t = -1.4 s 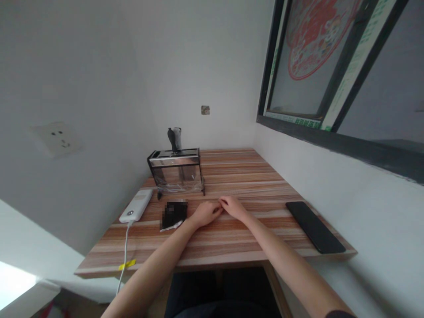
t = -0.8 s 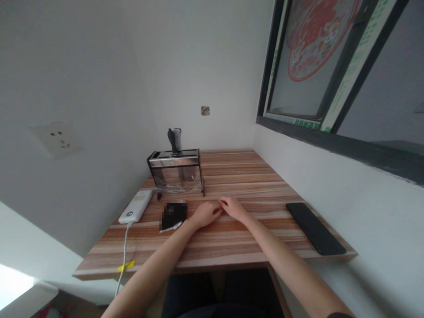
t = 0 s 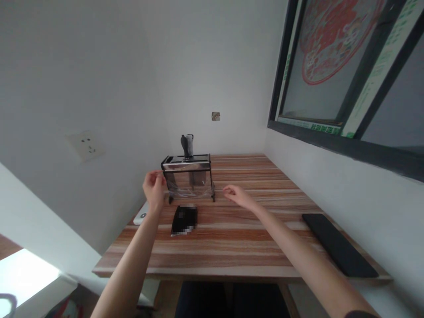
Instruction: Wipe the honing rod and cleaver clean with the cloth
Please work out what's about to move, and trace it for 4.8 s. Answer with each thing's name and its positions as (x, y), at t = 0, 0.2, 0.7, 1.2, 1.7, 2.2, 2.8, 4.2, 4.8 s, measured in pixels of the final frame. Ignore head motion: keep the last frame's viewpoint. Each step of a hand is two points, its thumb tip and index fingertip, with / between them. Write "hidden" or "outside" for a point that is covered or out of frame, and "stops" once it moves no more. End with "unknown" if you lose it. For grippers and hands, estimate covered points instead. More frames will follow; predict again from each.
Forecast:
metal knife rack: (189, 178) (189, 178) (188, 177) (189, 178) (188, 177) (194, 171) (220, 173) (227, 179) (226, 179)
honing rod with black handle: (186, 155) (186, 155) (186, 155) (186, 155) (186, 154) (190, 147) (217, 148) (226, 155) (226, 155)
left hand: (162, 176)/(163, 173) (154, 173)/(157, 173) (166, 169)/(168, 169) (165, 184)/(168, 172) (168, 183)/(172, 173) (174, 179)/(178, 169) (200, 177)/(202, 167) (207, 182)/(209, 171) (187, 198)/(188, 197)
right hand: (225, 195)/(222, 193) (219, 186)/(218, 179) (206, 183)/(211, 168) (208, 183)/(206, 168) (208, 182)/(206, 170) (215, 175)/(212, 165) (243, 178)/(238, 164) (248, 184)/(243, 172) (230, 207)/(229, 206)

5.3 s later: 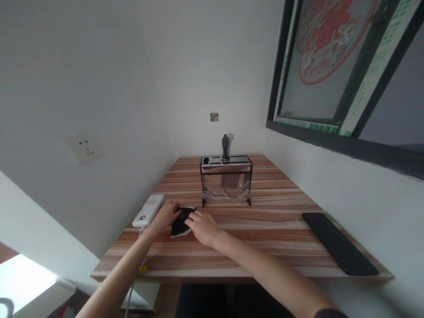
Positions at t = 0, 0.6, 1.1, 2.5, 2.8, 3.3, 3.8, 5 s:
black and white cloth: (183, 221) (205, 226) (234, 228) stops
honing rod with black handle: (225, 155) (225, 155) (225, 155) (225, 155) (225, 155) (225, 155) (226, 156) (223, 146)
left hand: (180, 211)/(181, 209) (203, 213)/(205, 211) (226, 215)/(229, 211) (223, 201)/(226, 201) (222, 160)/(228, 156) (227, 135)/(226, 131) (229, 148)/(231, 152) (226, 128)/(225, 135)
right hand: (191, 224)/(187, 225) (213, 229)/(211, 230) (246, 235)/(239, 235) (240, 210)/(234, 212) (241, 211)/(234, 214) stops

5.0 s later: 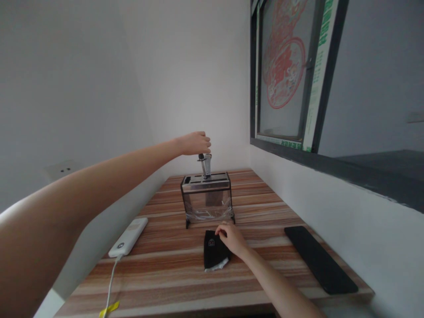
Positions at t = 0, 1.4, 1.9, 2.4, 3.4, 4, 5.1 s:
black and white cloth: (217, 250) (217, 250) (217, 250) (217, 252) (217, 216) (212, 218) (215, 220)
honing rod with black handle: (203, 165) (188, 139) (230, 189) (209, 207) (220, 211) (220, 211) (228, 208)
left hand: (203, 150)/(202, 155) (178, 116)/(175, 116) (204, 196)/(204, 197) (210, 237)/(209, 240) (209, 234)/(207, 241) (209, 235)/(207, 241) (212, 237)/(213, 239)
right hand: (222, 233)/(215, 236) (222, 232)/(216, 232) (214, 241)/(221, 234) (215, 236)/(218, 232) (226, 213)/(227, 207) (217, 219)/(218, 213) (211, 218)/(210, 213)

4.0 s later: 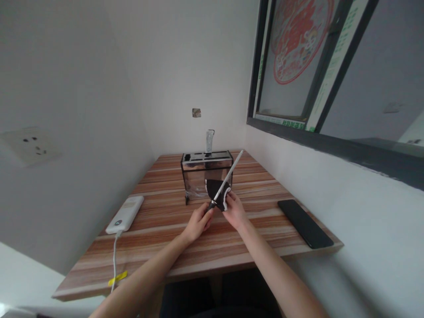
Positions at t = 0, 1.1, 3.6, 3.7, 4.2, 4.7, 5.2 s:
black and white cloth: (218, 193) (220, 196) (227, 190) (232, 188) (255, 181) (242, 183) (221, 194)
honing rod with black handle: (221, 188) (229, 185) (221, 197) (222, 197) (228, 201) (226, 199) (224, 194)
left hand: (213, 209)/(210, 215) (216, 211)/(216, 213) (214, 211)/(214, 209) (214, 212)/(215, 208) (215, 215)/(218, 211) (215, 214)/(216, 214) (214, 211)/(213, 213)
right hand: (222, 194)/(222, 189) (216, 194)/(214, 189) (227, 185)/(224, 183) (231, 183)/(228, 181) (258, 175)/(255, 174) (244, 178)/(241, 177) (219, 193)/(216, 188)

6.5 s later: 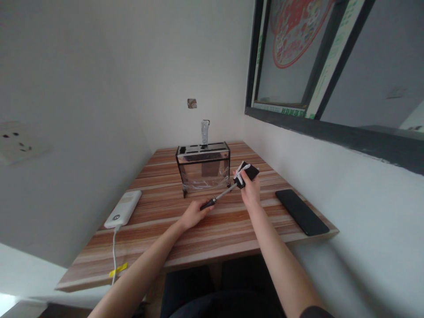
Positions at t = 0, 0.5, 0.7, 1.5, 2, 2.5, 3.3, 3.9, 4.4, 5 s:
black and white cloth: (246, 174) (249, 170) (242, 171) (213, 192) (220, 185) (245, 173) (229, 180) (215, 190) (235, 177) (253, 172)
honing rod with black handle: (225, 192) (223, 191) (222, 190) (221, 183) (218, 188) (223, 191) (218, 190) (221, 185) (222, 188) (224, 193)
right hand: (242, 170)/(244, 168) (255, 166)/(247, 164) (247, 168)/(239, 165) (210, 193)/(209, 187) (218, 183)/(217, 179) (246, 169)/(247, 166) (228, 177)/(227, 174) (211, 191)/(212, 185) (236, 172)/(234, 170) (257, 168)/(255, 167)

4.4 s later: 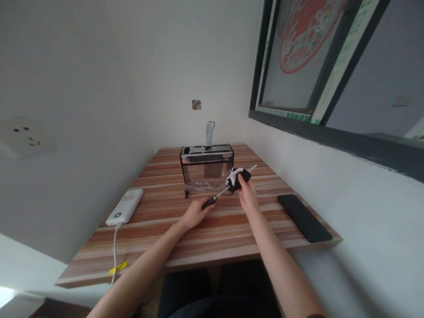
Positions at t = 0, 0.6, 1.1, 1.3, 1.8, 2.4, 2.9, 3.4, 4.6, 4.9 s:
black and white cloth: (238, 179) (256, 176) (238, 180) (227, 185) (217, 192) (242, 178) (255, 176) (242, 179) (229, 184) (244, 177)
right hand: (239, 175)/(237, 173) (260, 171)/(259, 170) (241, 175)/(238, 174) (226, 182)/(224, 180) (214, 192)/(214, 187) (243, 174)/(242, 172) (258, 173)/(258, 172) (243, 175)/(242, 174) (227, 181)/(226, 177) (245, 174)/(245, 171)

